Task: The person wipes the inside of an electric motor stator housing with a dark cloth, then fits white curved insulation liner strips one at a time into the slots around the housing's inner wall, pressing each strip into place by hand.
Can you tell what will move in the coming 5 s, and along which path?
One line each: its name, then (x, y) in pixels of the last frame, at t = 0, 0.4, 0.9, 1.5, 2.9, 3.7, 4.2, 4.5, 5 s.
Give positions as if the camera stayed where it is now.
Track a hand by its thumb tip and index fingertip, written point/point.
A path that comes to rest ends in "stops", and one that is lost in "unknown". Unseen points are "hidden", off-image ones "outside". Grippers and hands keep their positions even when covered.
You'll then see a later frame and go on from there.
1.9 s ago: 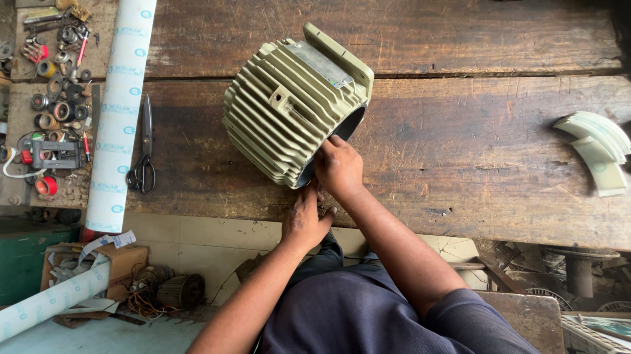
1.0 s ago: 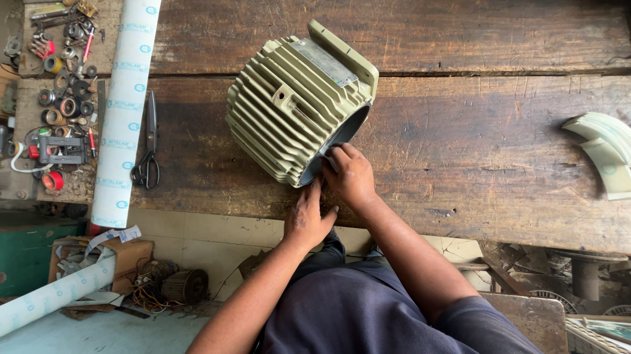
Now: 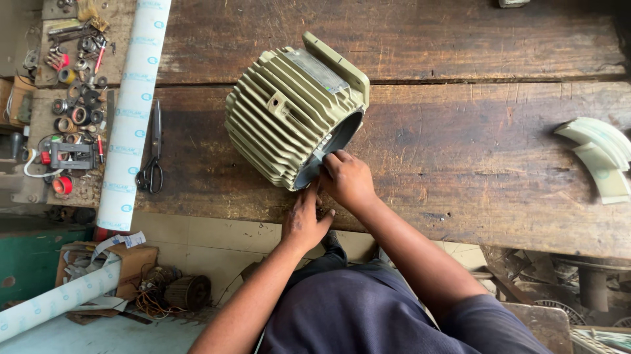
white insulation liner strip: (319, 155) (318, 155) (317, 145) hidden (302, 157) (303, 156) hidden hidden hidden
left hand: (332, 213)/(315, 175) (332, 213)/(315, 175) (330, 212)/(312, 175) (328, 211)/(308, 171) (323, 212)/(302, 177) (322, 215)/(299, 176) (294, 202)/(293, 193) (237, 146)/(245, 143) (332, 133)/(339, 134)
right hand: (322, 170)/(328, 164) (319, 169)/(327, 161) (312, 157)/(318, 155) (315, 164)/(316, 155) (304, 158)/(312, 151) (306, 160)/(313, 153) (314, 197)/(311, 189) (252, 150)/(242, 138) (305, 105)/(309, 109)

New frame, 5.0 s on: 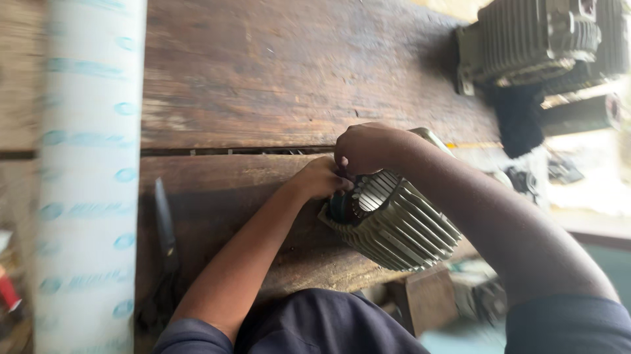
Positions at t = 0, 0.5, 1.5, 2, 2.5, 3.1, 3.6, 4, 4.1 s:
left hand: (350, 186)/(350, 184) (359, 209)/(359, 211) (362, 207)/(354, 214) (361, 208)/(371, 202) (359, 204)/(355, 205) (365, 178)/(358, 174) (468, 286)/(468, 275) (422, 270)/(415, 261) (421, 268)/(414, 258)
right hand: (350, 169)/(344, 170) (380, 195)/(383, 198) (377, 196)/(383, 200) (377, 195)/(384, 199) (380, 195)/(383, 197) (402, 168)/(407, 161) (450, 219)/(460, 215) (474, 193)/(481, 192) (474, 192)/(479, 193)

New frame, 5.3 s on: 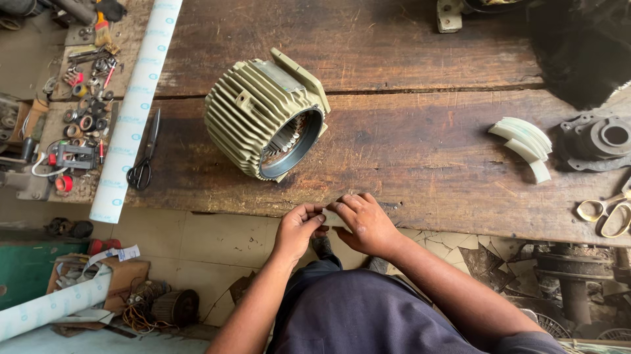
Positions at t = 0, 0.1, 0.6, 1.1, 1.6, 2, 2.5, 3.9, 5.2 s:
white insulation liner strip: (333, 218) (331, 217) (328, 219) (316, 221) (303, 227) (299, 232) (302, 214) (321, 210) (326, 208)
left hand: (321, 216)/(325, 210) (321, 218)/(322, 214) (319, 220)/(321, 217) (307, 221)/(309, 218) (298, 227)/(298, 224) (295, 227)/(293, 224) (298, 208)/(297, 203) (316, 211)/(311, 203) (313, 206)/(313, 202)
right hand: (339, 231)/(330, 204) (337, 229)/(328, 204) (333, 232)/(329, 207) (322, 236)/(316, 213) (305, 245)/(300, 220) (296, 247)/(297, 219) (298, 228)/(295, 205) (328, 222)/(318, 198) (325, 219)/(319, 196)

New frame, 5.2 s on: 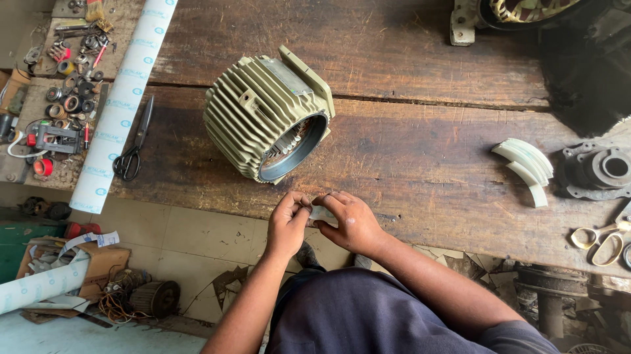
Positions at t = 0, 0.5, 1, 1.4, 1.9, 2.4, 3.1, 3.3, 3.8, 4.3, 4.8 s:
white insulation liner strip: (321, 213) (319, 213) (320, 199) (340, 201) (326, 215) (323, 217) (324, 217) (323, 218) (323, 216) (323, 215) (325, 211)
left hand: (308, 209)/(308, 206) (304, 208)/(307, 203) (314, 210)/(314, 202) (335, 223)/(336, 220) (321, 215)/(313, 198) (314, 211)/(314, 209) (315, 215)/(316, 209) (314, 214)/(315, 208) (314, 218)/(316, 216) (313, 216)/(314, 214) (313, 213)/(315, 212)
right hand: (320, 226)/(317, 202) (319, 219)/(314, 203) (316, 208)/(322, 185) (336, 183)/(347, 171) (328, 231)/(322, 202) (324, 231)/(318, 206) (327, 229)/(322, 207) (328, 229)/(322, 207) (329, 227)/(323, 206) (329, 226)/(322, 205) (328, 224)/(323, 201)

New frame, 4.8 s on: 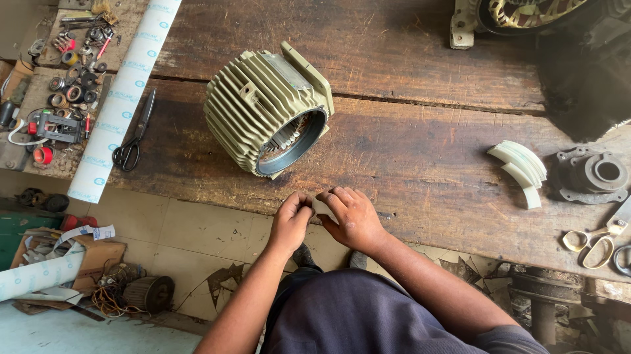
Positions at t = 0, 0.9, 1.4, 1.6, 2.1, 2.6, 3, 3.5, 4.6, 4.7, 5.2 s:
white insulation liner strip: (321, 207) (325, 211) (323, 211) (320, 211) (308, 210) (293, 204) (303, 172) (288, 161) stops
left hand: (309, 209)/(311, 208) (312, 205)/(313, 202) (308, 211)/(311, 203) (305, 216)/(306, 204) (296, 211)/(297, 202) (275, 206)/(279, 197) (281, 216)/(282, 206) (290, 213)/(276, 176) (288, 218)/(274, 178) (287, 218)/(273, 178) (286, 217)/(274, 173)
right hand: (324, 220)/(319, 196) (320, 223)/(321, 198) (318, 221)/(317, 202) (313, 221)/(315, 202) (298, 217)/(300, 203) (285, 206)/(289, 195) (298, 174)/(302, 166) (283, 163)/(285, 155) (277, 165)/(283, 153) (279, 170)/(284, 154) (283, 162)/(288, 163)

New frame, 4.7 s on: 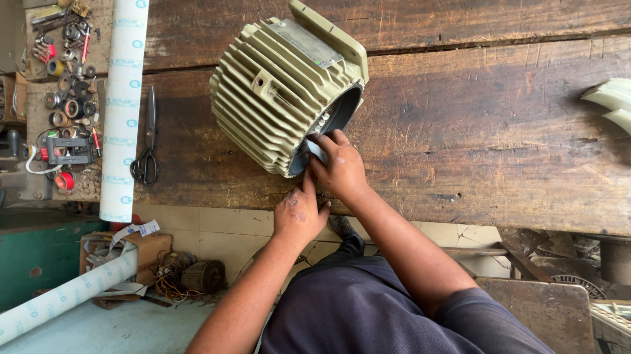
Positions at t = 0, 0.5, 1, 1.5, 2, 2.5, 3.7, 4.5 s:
white insulation liner strip: (317, 150) (317, 145) (316, 150) (314, 149) (310, 147) (308, 148) (306, 144) (304, 143)
right hand: (310, 158)/(313, 138) (313, 146)/(318, 145) (314, 153)/(318, 150) (310, 151)/(315, 147) (307, 150)/(315, 147) (320, 160)/(319, 151) (309, 150)/(314, 149) (307, 146)/(314, 145)

